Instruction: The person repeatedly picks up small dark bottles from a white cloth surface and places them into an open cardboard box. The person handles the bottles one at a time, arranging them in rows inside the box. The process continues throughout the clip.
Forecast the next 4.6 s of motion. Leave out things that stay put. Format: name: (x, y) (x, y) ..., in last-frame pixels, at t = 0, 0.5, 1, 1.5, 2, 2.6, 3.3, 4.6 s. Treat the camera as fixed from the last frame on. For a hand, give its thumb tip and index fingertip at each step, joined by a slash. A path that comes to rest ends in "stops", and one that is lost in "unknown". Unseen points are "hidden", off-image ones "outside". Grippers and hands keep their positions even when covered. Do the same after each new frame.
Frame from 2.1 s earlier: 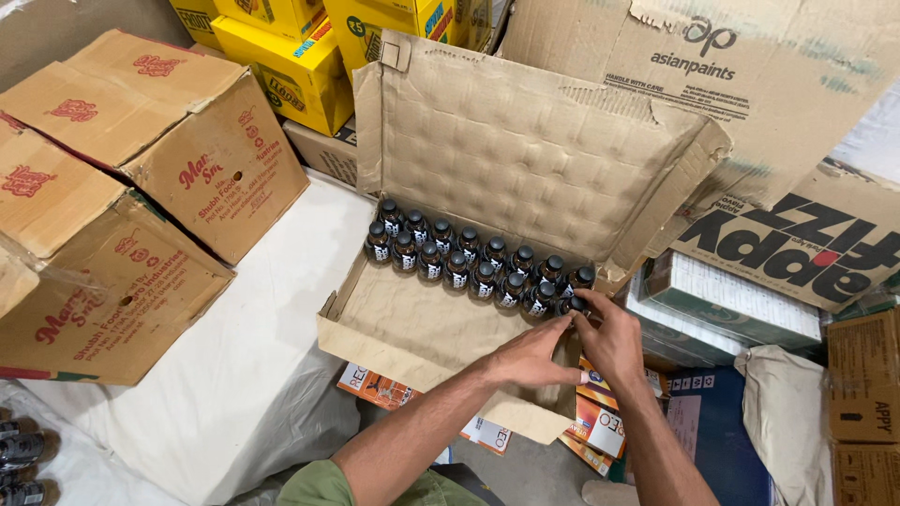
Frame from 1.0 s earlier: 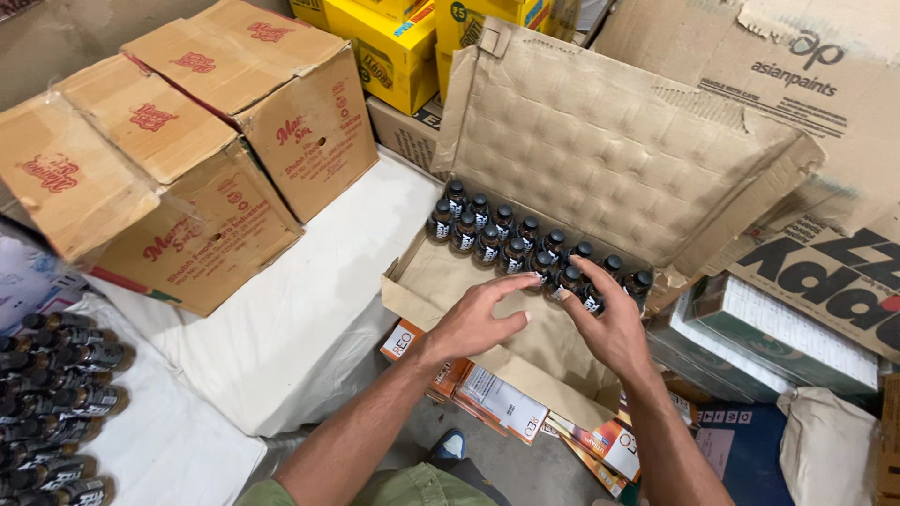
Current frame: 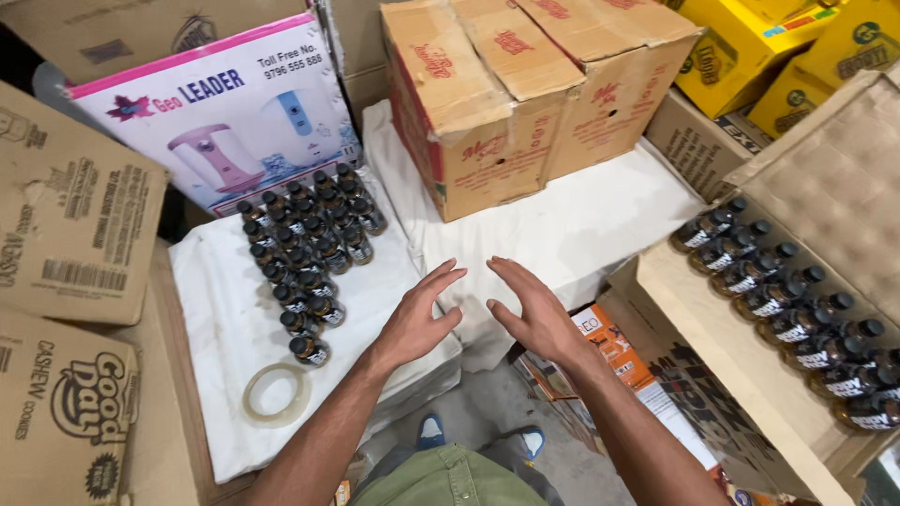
small dark bottle: (309, 350) (309, 350) (309, 349) (322, 350) (356, 330) (471, 296) (695, 359) (696, 252)
left hand: (457, 314)/(467, 272) (357, 354)/(363, 337) (282, 366)/(276, 341) (295, 369)/(300, 353) (325, 347)/(335, 324) (443, 310)/(461, 277) (683, 374)/(716, 347) (752, 198)/(725, 221)
right hand: (491, 304)/(488, 263) (376, 344)/(366, 318) (309, 359)/(301, 331) (310, 362)/(300, 339) (335, 337)/(333, 313) (461, 289)/(466, 266) (732, 369)/(756, 346) (723, 246)/(723, 229)

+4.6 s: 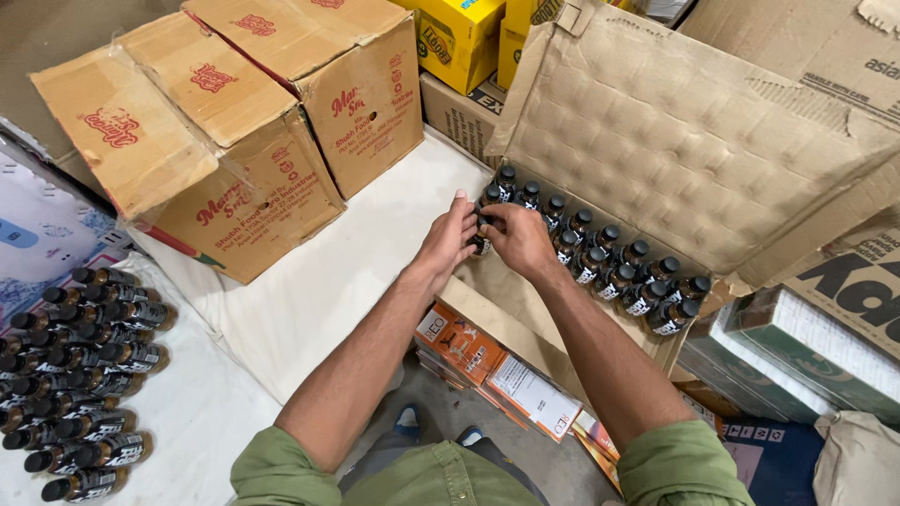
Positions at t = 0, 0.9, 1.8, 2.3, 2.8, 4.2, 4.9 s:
small dark bottle: (138, 357) (138, 357) (138, 357) (138, 357) (138, 357) (259, 320) (469, 256)
left hand: (461, 188)/(471, 207) (459, 181)/(464, 192) (353, 323)/(352, 279) (188, 399)/(190, 353) (69, 434)/(70, 393) (144, 331)/(176, 307) (407, 227)/(440, 223)
right hand: (485, 227)/(480, 210) (496, 222)/(495, 201) (421, 289)/(409, 250) (252, 356)/(245, 314) (141, 396)/(141, 359) (225, 319)/(221, 299) (464, 258)/(463, 229)

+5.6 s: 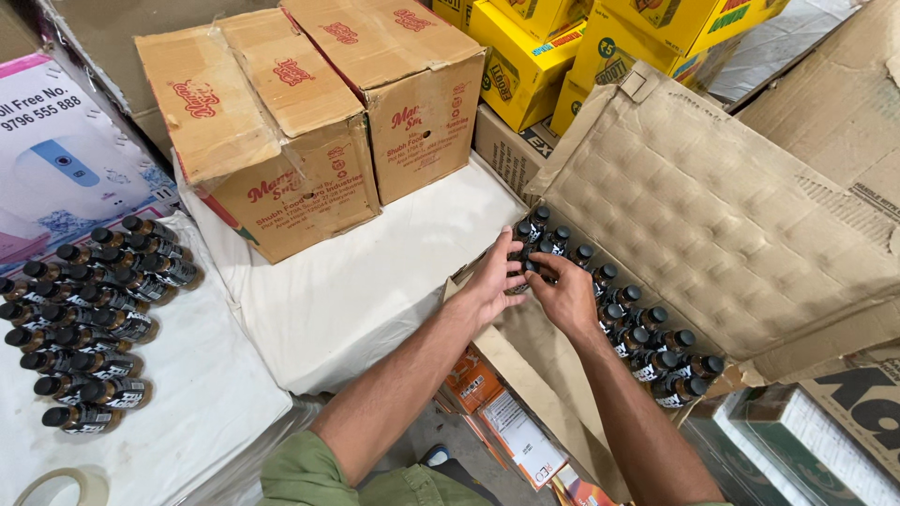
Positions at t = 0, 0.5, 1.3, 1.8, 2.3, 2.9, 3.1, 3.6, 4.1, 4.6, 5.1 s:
small dark bottle: (115, 394) (115, 394) (115, 394) (115, 394) (115, 394) (131, 387) (157, 372) (219, 338) (329, 301) (491, 289) (567, 310)
left hand: (506, 225)/(520, 245) (508, 234)/(515, 250) (373, 290)/(376, 238) (197, 375)/(208, 340) (84, 437)/(78, 404) (102, 439)/(81, 397) (139, 430)/(114, 377) (190, 393)/(184, 331) (291, 363)/(295, 290) (474, 322)/(481, 270) (571, 292)/(579, 310)
right hand: (531, 275)/(532, 254) (528, 279)/(529, 254) (404, 283)/(405, 251) (212, 369)/(215, 337) (87, 413)/(86, 377) (99, 409)/(92, 373) (118, 388)/(115, 359) (175, 346)/(181, 315) (306, 304)/(315, 273) (484, 289)/(500, 260) (574, 314)/(585, 286)

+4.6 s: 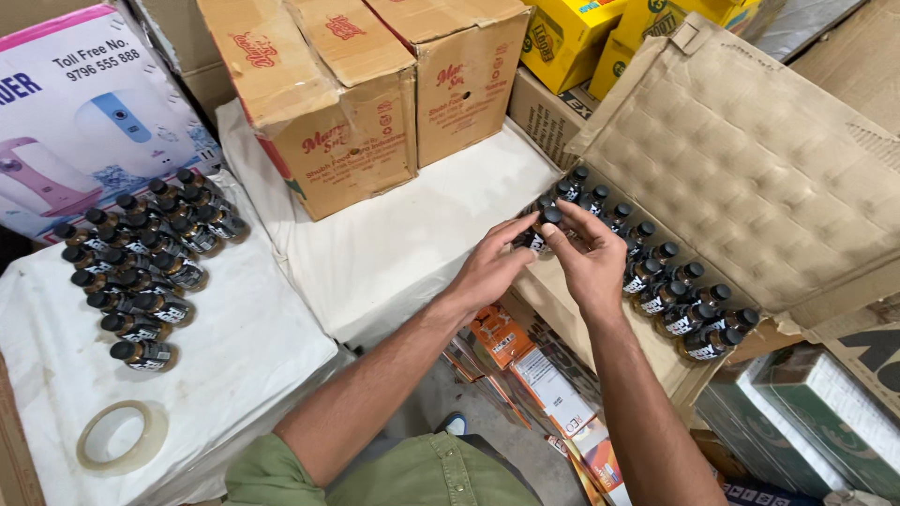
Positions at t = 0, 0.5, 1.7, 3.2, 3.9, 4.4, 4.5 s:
small dark bottle: (540, 235) (607, 260) (582, 249) stops
small dark bottle: (143, 354) (143, 354) (143, 354) (143, 354) (136, 356) (178, 341) (197, 331)
left hand: (536, 254)/(539, 209) (631, 226)/(630, 250) (603, 232)/(602, 225) (194, 338)/(194, 305) (110, 372)/(111, 354) (151, 354)/(160, 335) (173, 343)/(181, 324)
right hand: (540, 229)/(556, 201) (621, 260)/(632, 234) (605, 242)/(605, 223) (228, 308)/(219, 276) (118, 365)/(112, 340) (154, 353)/(148, 334) (175, 342)/(172, 318)

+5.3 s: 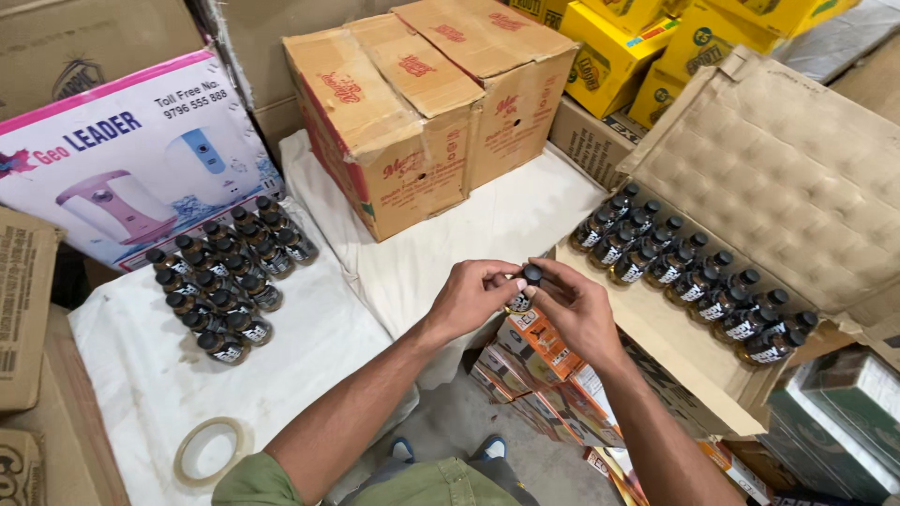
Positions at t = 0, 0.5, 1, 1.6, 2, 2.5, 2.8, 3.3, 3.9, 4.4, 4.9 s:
small dark bottle: (525, 288) (655, 271) (667, 283) (655, 284) stops
small dark bottle: (249, 327) (249, 327) (249, 327) (249, 327) (249, 327) (249, 327) (249, 327) (249, 327) (249, 327) (249, 330) (288, 337)
left hand: (514, 286)/(521, 270) (659, 284)/(660, 258) (702, 291)/(675, 278) (667, 247)/(655, 275) (666, 255)/(652, 272) (611, 247)/(618, 235) (555, 265)/(558, 230) (407, 296)/(405, 258) (293, 367)/(280, 338) (252, 351)/(219, 339) (294, 365)/(273, 330)
right hand: (524, 293)/(529, 258) (668, 280)/(680, 248) (688, 287)/(688, 262) (680, 283)/(679, 262) (686, 281)/(688, 256) (688, 276)/(689, 251) (623, 273)/(624, 245) (462, 280)/(457, 252) (289, 349)/(278, 331) (238, 333)/(226, 308) (277, 347)/(267, 324)

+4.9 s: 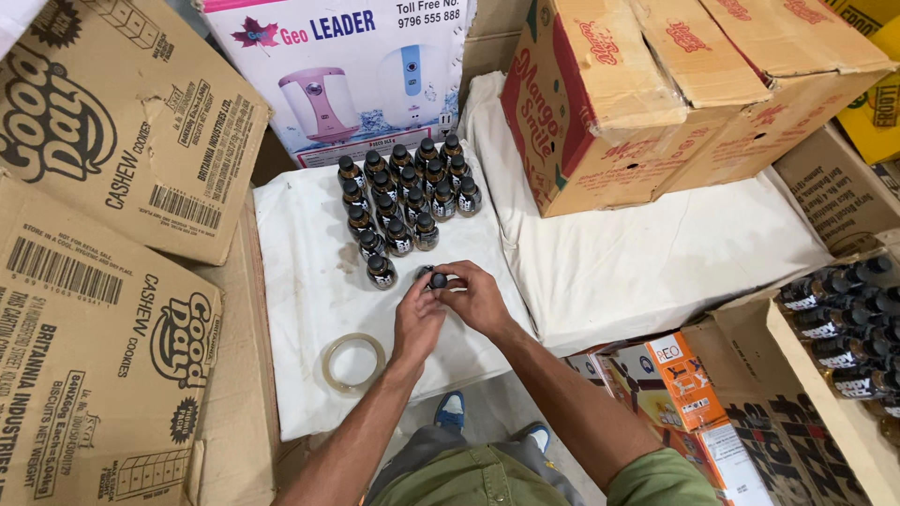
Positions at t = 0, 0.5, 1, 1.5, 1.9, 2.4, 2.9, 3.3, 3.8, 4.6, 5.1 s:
small dark bottle: (436, 281) (548, 296) (767, 324) outside outside (877, 412) (885, 414) (877, 413) stops
left hand: (442, 313)/(431, 272) (549, 322)/(553, 286) (809, 376)/(798, 317) outside outside outside outside outside (879, 385)/(873, 348) (547, 310)/(545, 278) (407, 294)/(410, 281)
right hand: (439, 293)/(435, 267) (562, 309)/(564, 280) (818, 352)/(840, 320) outside outside outside outside outside outside (600, 305)/(599, 270) (448, 284)/(443, 257)

